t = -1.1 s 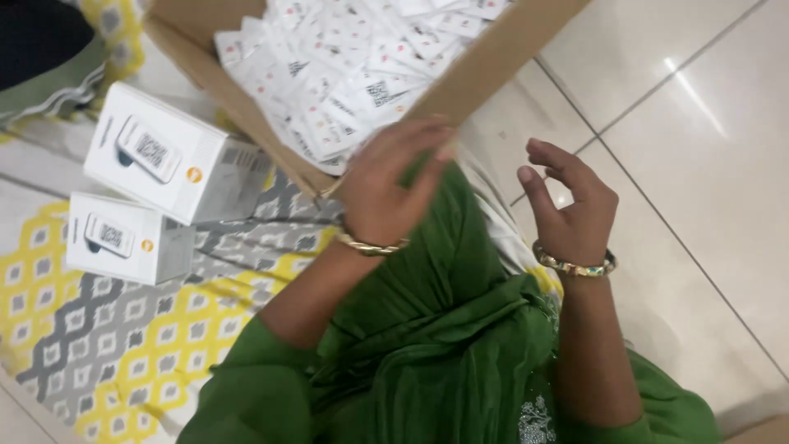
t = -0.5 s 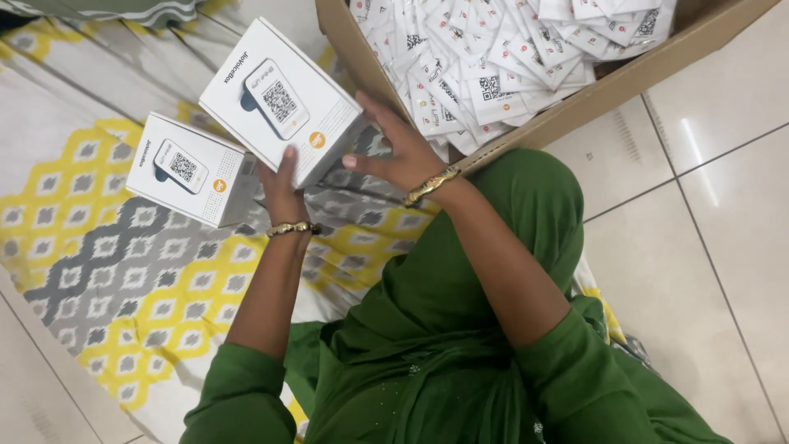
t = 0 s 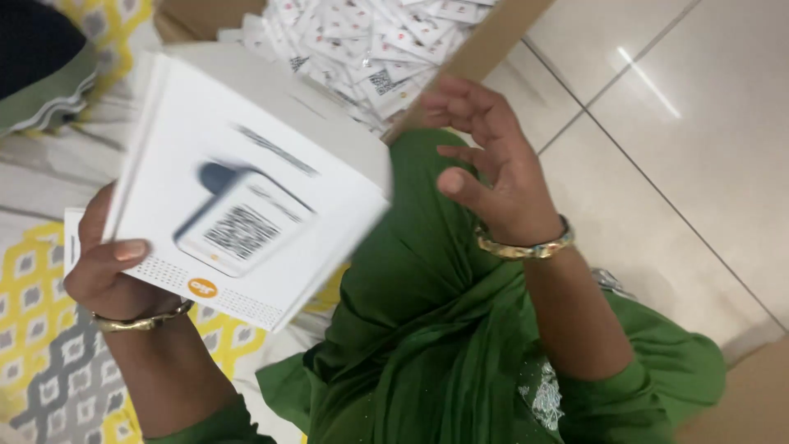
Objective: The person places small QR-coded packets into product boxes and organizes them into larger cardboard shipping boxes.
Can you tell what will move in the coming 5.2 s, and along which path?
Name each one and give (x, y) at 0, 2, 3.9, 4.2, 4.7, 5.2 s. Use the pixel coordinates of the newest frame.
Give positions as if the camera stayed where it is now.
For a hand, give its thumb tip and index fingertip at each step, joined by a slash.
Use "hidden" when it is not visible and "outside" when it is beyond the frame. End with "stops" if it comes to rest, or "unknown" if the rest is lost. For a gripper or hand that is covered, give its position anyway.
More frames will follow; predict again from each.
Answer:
white JioVoiceBox product box: (253, 187) (686, 160) (681, 190) stops
left hand: (142, 244)/(156, 150) (616, 206)/(631, 196) outside outside outside outside

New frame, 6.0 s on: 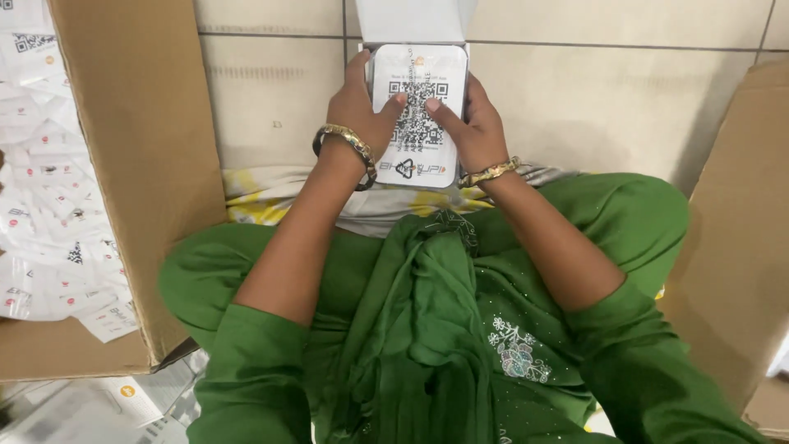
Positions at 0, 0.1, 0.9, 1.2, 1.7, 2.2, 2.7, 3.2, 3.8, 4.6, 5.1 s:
white JioVoiceBox product box: (417, 99) (417, 99) (418, 82) (430, 80) (430, 80) (430, 80) (430, 80) (430, 80) (443, 87) (447, 78) (429, 79)
wrapped QR speaker device: (418, 113) (421, 110) (406, 92) (404, 121) (404, 121) (404, 121) (404, 121) hidden hidden hidden hidden
flat QR code packet: hidden hidden hidden hidden hidden (54, 209) (419, 62) (437, 78) (441, 88) (446, 120) (428, 85)
left hand: (399, 91)/(365, 52) (407, 114)/(369, 38) (395, 166)/(374, 72) (181, 140)/(172, 137) (132, 159)/(103, 169) (16, 244)/(6, 231) (364, 102)/(358, 48) (436, 122)/(419, 71) (439, 132)/(422, 84) (426, 120)/(413, 92) (389, 90)/(353, 9)
right hand: (429, 103)/(443, 68) (434, 104)/(475, 50) (428, 168)/(443, 59) (248, 119)/(229, 51) (53, 196)/(62, 177) (222, 134)/(214, 118) (461, 101)/(466, 60) (464, 119)/(470, 77) unknown

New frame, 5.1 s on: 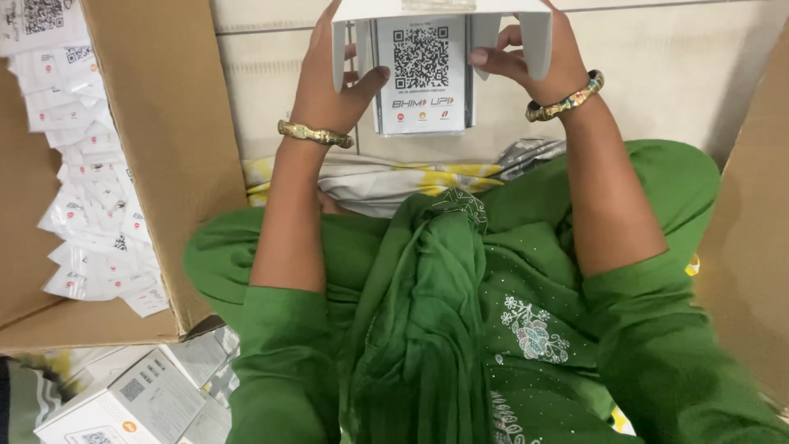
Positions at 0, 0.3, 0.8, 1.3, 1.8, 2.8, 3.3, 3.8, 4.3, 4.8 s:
white JioVoiceBox product box: (425, 62) (429, 68) (424, 78) (423, 78) (417, 64) outside outside hidden hidden hidden
white JioVoiceBox product box: (123, 405) (123, 405) (123, 405) (123, 405) (123, 405) (123, 405) (123, 405) (123, 405) (123, 405) (142, 438)
left hand: (381, 77)/outside (377, 74)/outside (350, 110)/(380, 61) (406, 150)/(392, 151) (408, 154)/(367, 50) (407, 89)/outside (437, 101)/(434, 30) (436, 114)/(432, 46) (422, 126)/(403, 88) outside
right hand: (473, 57)/(490, 11) (483, 61)/(492, 13) (521, 93)/(463, 51) (460, 159)/(466, 136) (449, 141)/(470, 39) (474, 42)/(440, 8) outside unknown

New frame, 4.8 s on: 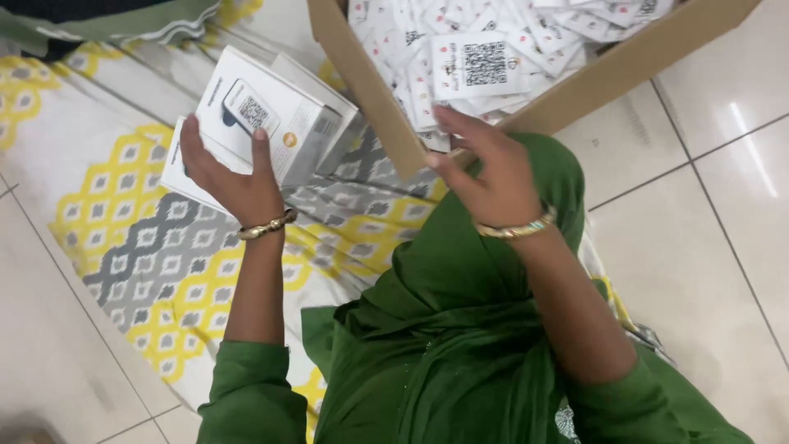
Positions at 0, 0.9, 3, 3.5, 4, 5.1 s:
white JioVoiceBox product box: (265, 117) (636, 222) outside outside outside outside
left hand: (277, 138)/(213, 124) (608, 263)/(728, 157) (709, 295)/(727, 288) (701, 320)/(704, 302) (727, 317)/(706, 302) outside
right hand: (438, 163)/(449, 113) (737, 338)/outside unknown

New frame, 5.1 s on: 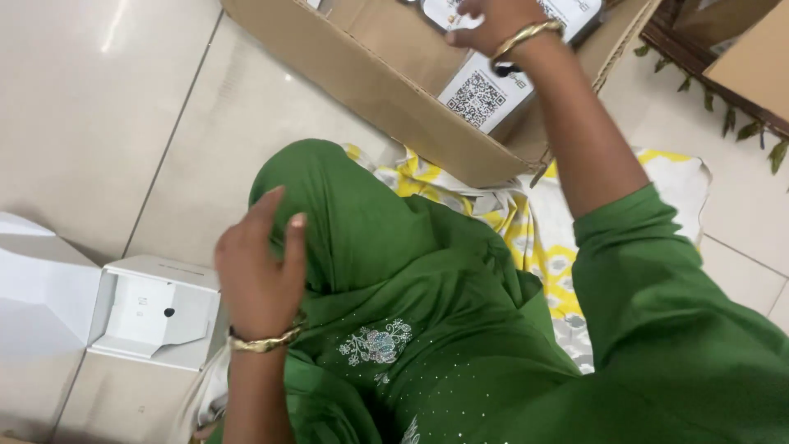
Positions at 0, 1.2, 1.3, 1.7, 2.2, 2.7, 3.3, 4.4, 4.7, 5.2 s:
white JioVoiceBox product box: (154, 314) (154, 314) (154, 314) (154, 314) (154, 314) (76, 356) (99, 311) (99, 311) (99, 311) (131, 298)
wrapped QR speaker device: (483, 95) (353, 149) (258, 198) (79, 378) (99, 352) (83, 357) outside outside hidden hidden
flat QR code packet: outside outside outside outside outside outside outside (22, 364) (125, 291) (137, 294)
left hand: (296, 219)/(277, 193) (343, 204)/(257, 127) (270, 270)/(220, 209) (49, 399)/(77, 356) (135, 350)/(93, 353) (201, 345)/(88, 350) outside (56, 414)/outside (153, 329)/(90, 330) (158, 319)/(125, 305)
right hand: (441, 42)/(452, 15) (406, 126)/(375, 95) (328, 175)/(302, 158) (99, 323)/(77, 266) (126, 309)/(114, 274) (200, 324)/(102, 277) outside (64, 355)/(17, 324) (160, 280)/(126, 262) (17, 192)/(77, 188)

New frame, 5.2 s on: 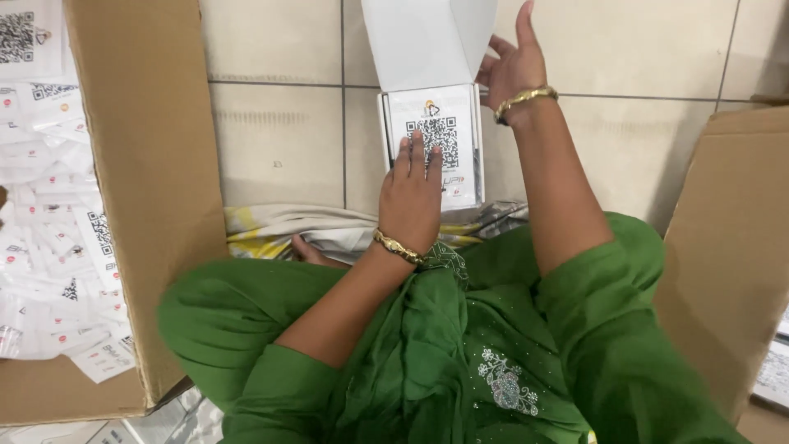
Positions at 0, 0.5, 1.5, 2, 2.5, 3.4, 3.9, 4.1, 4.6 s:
white JioVoiceBox product box: (429, 142) (454, 128) (454, 152) (427, 146) (425, 142) (424, 139) (419, 139) stops
flat QR code packet: (433, 144) (444, 161) hidden hidden hidden hidden hidden hidden hidden
left hand: (429, 181)/(433, 147) (434, 192)/(430, 158) (365, 177)/(399, 111) (397, 180)/(399, 122) (417, 200)/(402, 198) (421, 206)/(404, 197) (422, 206)/(402, 186) (418, 206)/(383, 158) (410, 205)/(380, 123)
right hand: (519, 10)/(493, 36) (497, 105)/(496, 71) (508, 143)/(498, 94) (462, 155)/(471, 140) (460, 196)/(461, 180) (460, 192)/(461, 167) (460, 193)/(459, 157) (456, 193)/(460, 151) (450, 198)/(475, 115)

